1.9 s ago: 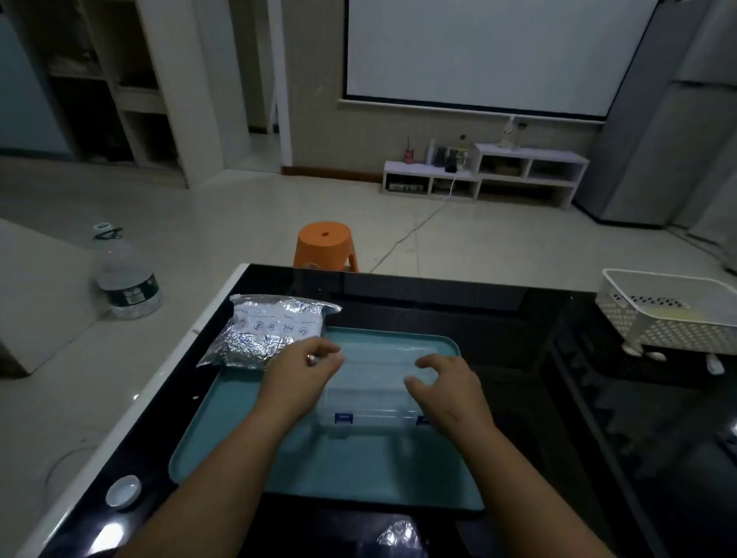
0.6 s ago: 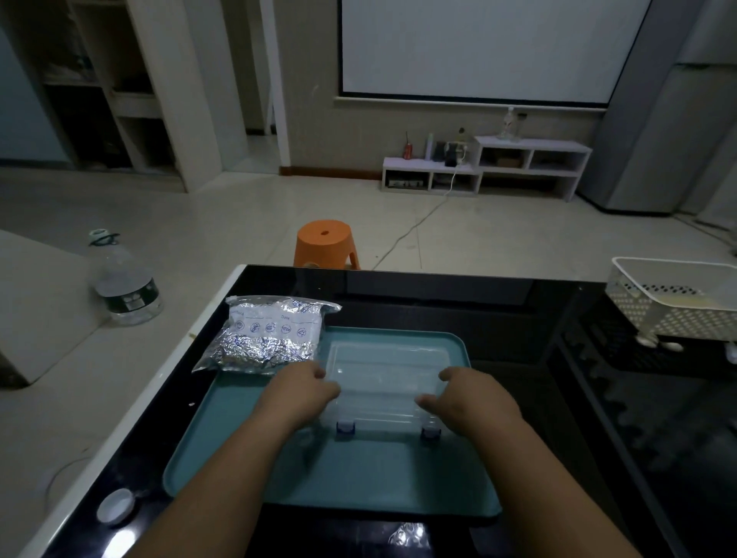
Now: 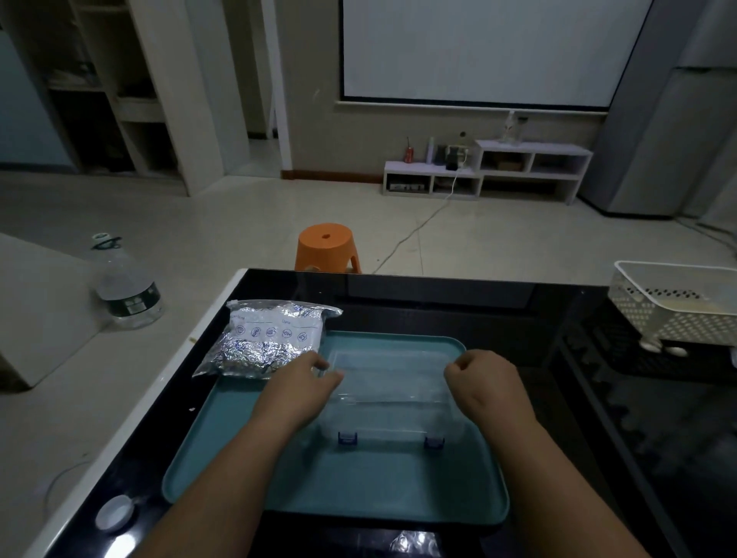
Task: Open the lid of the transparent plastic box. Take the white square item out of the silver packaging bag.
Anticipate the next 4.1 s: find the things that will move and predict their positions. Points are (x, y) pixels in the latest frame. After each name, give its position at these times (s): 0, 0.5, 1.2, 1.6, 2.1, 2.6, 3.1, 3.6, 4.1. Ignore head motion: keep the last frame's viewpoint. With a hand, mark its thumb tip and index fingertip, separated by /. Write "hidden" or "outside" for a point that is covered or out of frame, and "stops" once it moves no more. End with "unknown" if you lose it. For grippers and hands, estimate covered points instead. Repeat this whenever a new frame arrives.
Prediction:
transparent plastic box with hinged lid: (389, 397) (393, 381) (403, 376) stops
silver foil packaging bag: (267, 338) (267, 338) (275, 339) (277, 341) (276, 339) (354, 316) (373, 352) (375, 365) (380, 369)
left hand: (342, 368)/(330, 367) (328, 380)/(342, 351) (285, 357)/(280, 334) (264, 346)/(213, 337) (256, 359)/(232, 338) (321, 349)/(300, 309) (304, 301)/(312, 297) (332, 313)/(335, 312) (336, 323)/(341, 328)
right hand: (453, 360)/(452, 376) (433, 363)/(435, 349) (415, 396)/(419, 381) (410, 371)/(412, 360) (403, 388)/(400, 373) (395, 323)/(415, 310) (396, 330)/(399, 332) (373, 318)/(369, 307) (381, 318)/(376, 322)

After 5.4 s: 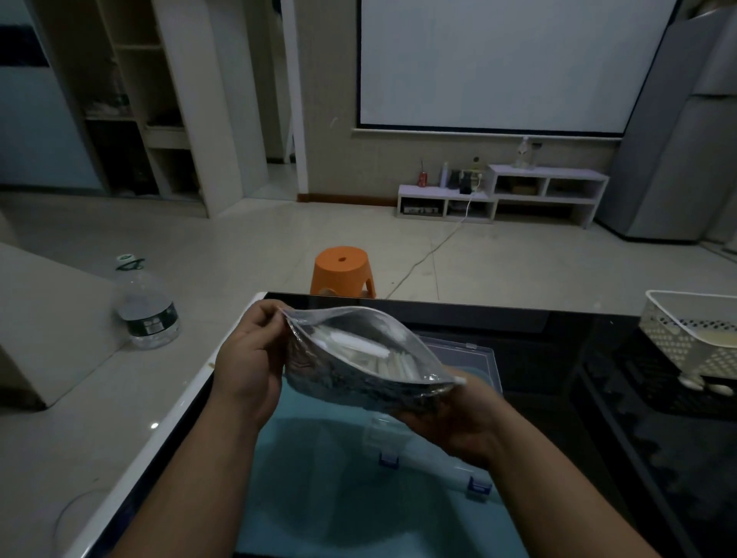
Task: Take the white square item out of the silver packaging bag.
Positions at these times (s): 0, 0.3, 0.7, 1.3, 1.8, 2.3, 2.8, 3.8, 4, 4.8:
silver foil packaging bag: (360, 360) (359, 369) (367, 396) (336, 363) (321, 366) (311, 363) (305, 378) (316, 370) (316, 368) (316, 353)
stack of white square pads: (359, 347) (348, 361) (347, 409) (337, 396) (312, 413) (285, 452) stops
left hand: (284, 314)/(293, 314) (287, 324)/(302, 326) (325, 356)/(339, 380) (296, 380)/(299, 361) (283, 378)/(284, 356) (278, 340)/(279, 340) (269, 339)/(272, 341) (285, 356)/(284, 354) (285, 349)/(284, 352) (279, 378)/(270, 363)
right hand: (411, 376)/(393, 378) (403, 373)/(399, 362) (417, 411)/(413, 392) (413, 422)/(406, 412) (400, 365)/(392, 378) (338, 373)/(348, 366) (332, 347)/(338, 342) (333, 360)/(349, 349) (338, 370)/(344, 369) (354, 376)/(352, 378)

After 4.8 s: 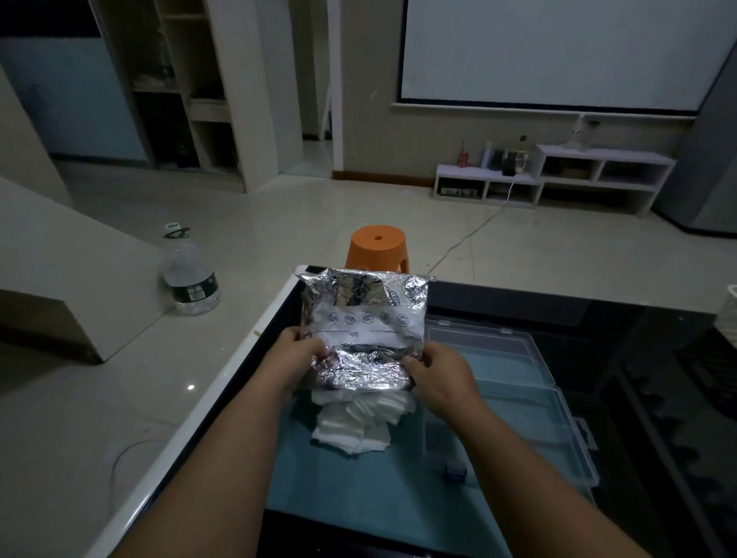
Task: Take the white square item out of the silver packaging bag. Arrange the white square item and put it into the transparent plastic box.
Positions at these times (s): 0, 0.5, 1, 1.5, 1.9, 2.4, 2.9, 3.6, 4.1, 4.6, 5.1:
stack of white square pads: (354, 419) (354, 419) (354, 419) (354, 419) (356, 431) (348, 428) (352, 428) (355, 425) (357, 383) (409, 372) (447, 357)
small clump of white square pads: (343, 437) (343, 437) (343, 437) (343, 437) (343, 437) (334, 435) (333, 446) (336, 444) (360, 452) stops
left hand: (327, 350)/(317, 335) (322, 336)/(324, 340) (316, 342)/(310, 336) (358, 405)/(354, 384) (354, 424)/(351, 385) (337, 407)/(346, 391) (331, 404)/(352, 390) (350, 411)/(355, 381) (338, 360)/(326, 367) (381, 351)/(388, 350) (404, 359)/(406, 332)
right hand: (404, 354)/(403, 356) (414, 364)/(402, 356) (417, 356)/(409, 350) (400, 407)/(387, 401) (372, 447)/(370, 415) (386, 424)/(378, 414) (384, 435)/(381, 423) (385, 422)/(378, 413) (426, 372)/(421, 344) (473, 383)/(466, 368) (470, 364)/(454, 349)

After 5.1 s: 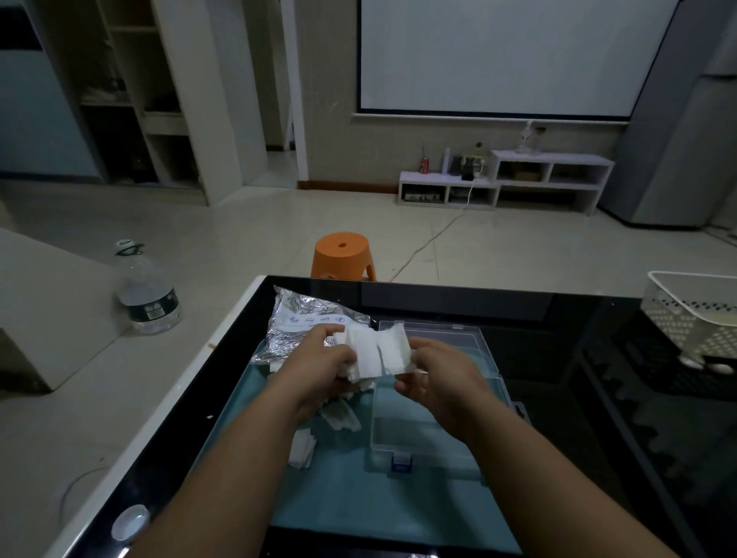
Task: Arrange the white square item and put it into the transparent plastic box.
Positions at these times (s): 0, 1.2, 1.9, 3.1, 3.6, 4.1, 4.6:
stack of white square pads: (374, 351) (385, 352) (381, 361) (385, 395) (383, 398) (384, 393) (390, 393)
left hand: (350, 359)/(353, 332) (368, 365)/(382, 354) (377, 363)/(383, 357) (364, 370)/(376, 364) (357, 379)/(375, 366) (369, 369)/(380, 375) (368, 362)/(380, 372)
right hand: (411, 358)/(397, 346) (398, 361)/(401, 357) (388, 359)/(404, 341) (383, 432)/(387, 378) (383, 430)/(382, 385) (366, 411)/(383, 388) (381, 416)/(386, 387)

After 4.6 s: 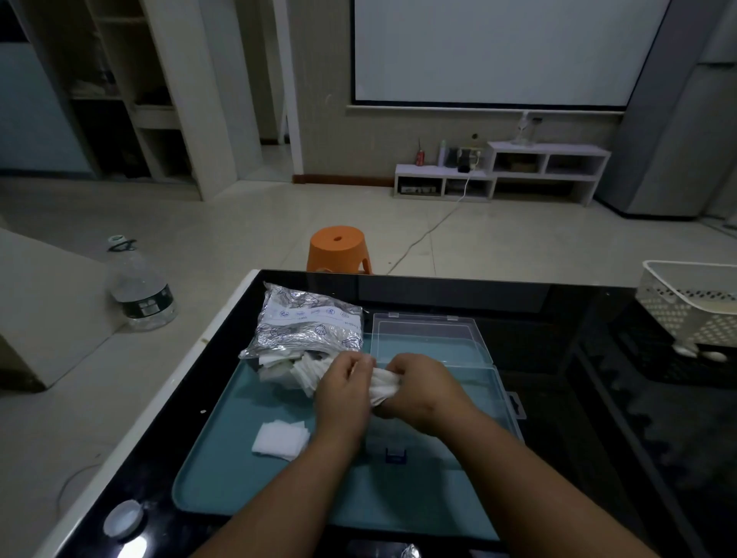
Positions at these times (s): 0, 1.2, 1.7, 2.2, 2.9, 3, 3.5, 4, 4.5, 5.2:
stack of white square pads: (383, 385) (380, 389) (384, 366) (376, 355) (365, 373) (373, 372) (365, 376) (378, 385) (367, 379) (374, 383)
left hand: (362, 354)/(374, 364) (360, 356)/(374, 365) (359, 347)/(373, 346) (356, 340)/(365, 337) (384, 369)/(369, 344) (390, 367)/(378, 343) (378, 371)/(373, 344) (368, 338)/(385, 354) (370, 369)/(369, 354) (389, 381)/(383, 347)
right hand: (375, 408)/(380, 379) (361, 410)/(370, 374) (382, 361)/(393, 362) (383, 371)/(390, 352) (360, 408)/(369, 306) (361, 411)/(372, 305) (362, 401)/(369, 313) (390, 367)/(392, 361) (384, 382)/(384, 327) (361, 412)/(369, 309)

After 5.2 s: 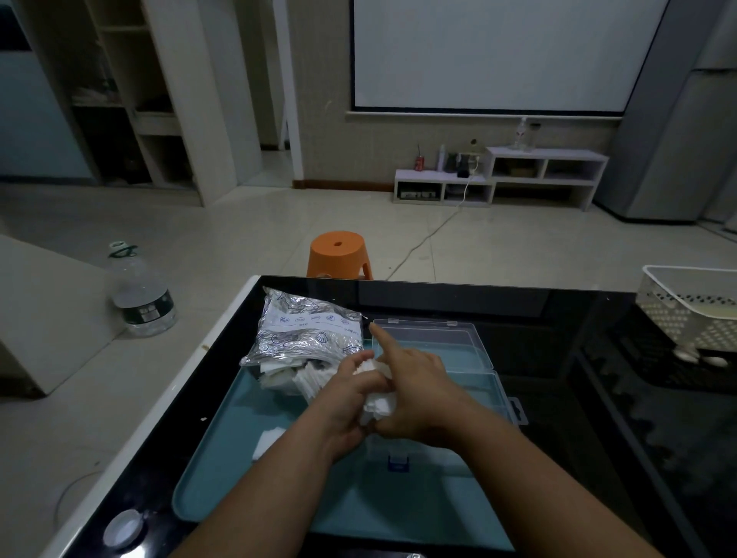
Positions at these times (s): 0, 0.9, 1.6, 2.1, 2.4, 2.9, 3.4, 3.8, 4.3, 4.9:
stack of white square pads: (375, 390) (369, 376) (372, 370) (388, 362) (392, 375) (391, 387) (390, 394) (390, 396) (374, 410) (374, 410)
left hand: (390, 387)/(384, 353) (370, 359)/(378, 351) (371, 356)/(358, 346) (378, 351)/(366, 339) (383, 361)/(374, 364) (373, 376)/(378, 360) (376, 397)/(383, 377) (382, 393)/(384, 376) (311, 393)/(332, 396) (276, 438)/(296, 418)
right hand: (362, 419)/(370, 315) (396, 364)/(389, 365) (423, 389)/(410, 366) (399, 371)/(411, 357) (402, 372)/(405, 375) (396, 385)/(402, 384) (396, 398)/(391, 378) (401, 389)/(392, 376) (375, 379)/(366, 378) (317, 397)/(324, 377)

